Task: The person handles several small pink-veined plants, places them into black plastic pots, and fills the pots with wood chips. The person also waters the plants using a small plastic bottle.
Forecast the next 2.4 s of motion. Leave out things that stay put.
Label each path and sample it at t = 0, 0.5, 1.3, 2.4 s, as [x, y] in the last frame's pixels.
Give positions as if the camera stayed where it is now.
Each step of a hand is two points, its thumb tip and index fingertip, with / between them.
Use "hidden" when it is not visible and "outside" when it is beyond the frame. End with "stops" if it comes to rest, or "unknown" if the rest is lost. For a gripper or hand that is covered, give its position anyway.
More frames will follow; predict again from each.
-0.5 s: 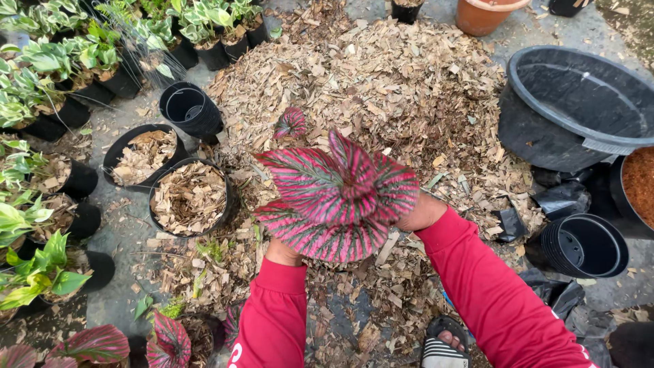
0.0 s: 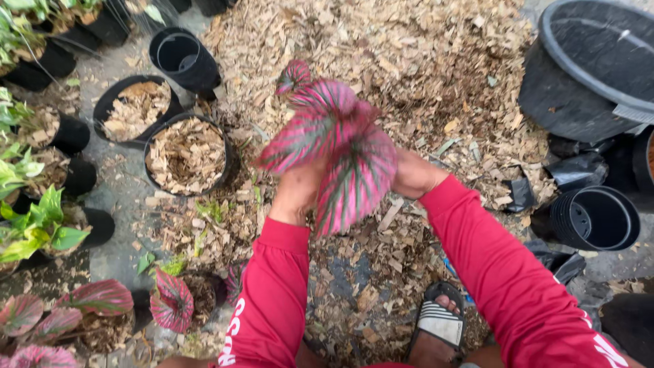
pink-veined begonia plant: [332, 153] [282, 148] [280, 169] [292, 164]
left hand: [330, 149]/[329, 132] [283, 156]/[280, 146] [283, 177]/[274, 173] [301, 169]/[297, 169]
right hand: [370, 155]/[358, 152] [372, 204]/[374, 190] [349, 237]/[340, 214] outside

